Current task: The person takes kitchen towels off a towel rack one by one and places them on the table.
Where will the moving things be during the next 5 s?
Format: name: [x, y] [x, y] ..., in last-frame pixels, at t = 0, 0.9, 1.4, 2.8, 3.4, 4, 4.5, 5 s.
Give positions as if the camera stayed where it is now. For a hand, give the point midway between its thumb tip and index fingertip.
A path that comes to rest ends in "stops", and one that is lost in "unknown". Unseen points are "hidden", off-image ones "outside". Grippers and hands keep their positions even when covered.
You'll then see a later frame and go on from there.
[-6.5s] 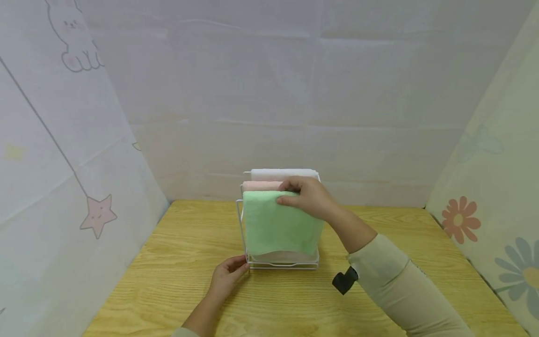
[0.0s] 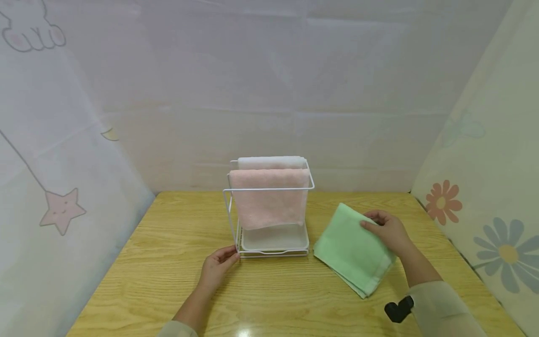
green towel: [355, 249] [358, 254] [358, 255] [359, 253] [367, 249] [383, 241] [383, 243] [385, 236]
right hand: [355, 219] [367, 230] [368, 234] [340, 243] [349, 244] [361, 238] [343, 248] [345, 248]

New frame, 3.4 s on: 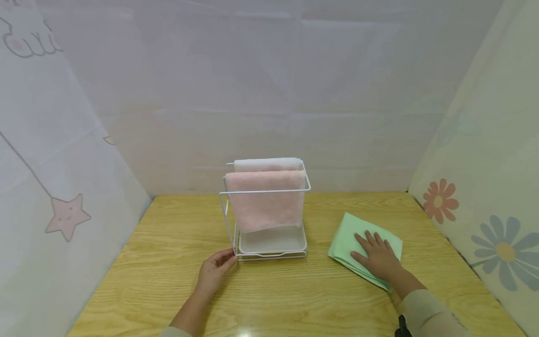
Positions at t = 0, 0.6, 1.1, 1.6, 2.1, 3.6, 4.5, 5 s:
green towel: [365, 249] [381, 242] [381, 243] [383, 236] [387, 224] [397, 213] stops
right hand: [347, 244] [359, 238] [342, 249] [343, 249] [357, 241] [372, 232] [349, 194] [329, 174]

